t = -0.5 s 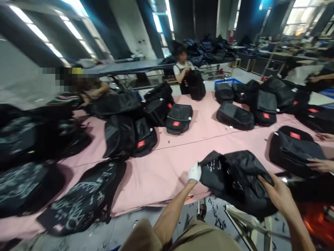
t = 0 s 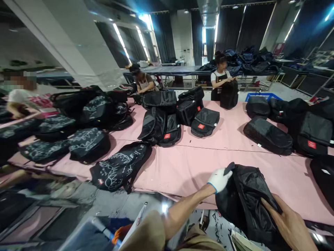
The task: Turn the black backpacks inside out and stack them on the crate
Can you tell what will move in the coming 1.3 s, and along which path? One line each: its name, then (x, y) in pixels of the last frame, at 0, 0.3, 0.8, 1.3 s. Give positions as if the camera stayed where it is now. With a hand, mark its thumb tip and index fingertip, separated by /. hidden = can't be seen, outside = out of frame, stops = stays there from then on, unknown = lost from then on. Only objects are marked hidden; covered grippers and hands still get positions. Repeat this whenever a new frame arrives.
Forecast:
black backpack with white print: (248, 204) (256, 202) (250, 198) (282, 247)
left hand: (232, 174)/(232, 178) (220, 177)/(220, 184) (232, 201)/(236, 194) (245, 238)/(248, 243)

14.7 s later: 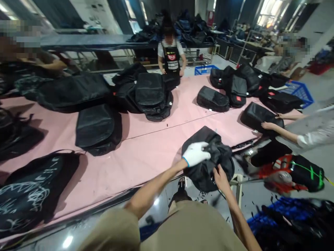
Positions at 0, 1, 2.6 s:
black backpack with white print: (209, 158) (208, 150) (273, 177)
left hand: (209, 156)/(210, 147) (194, 135)/(191, 135) (283, 162)/(280, 163)

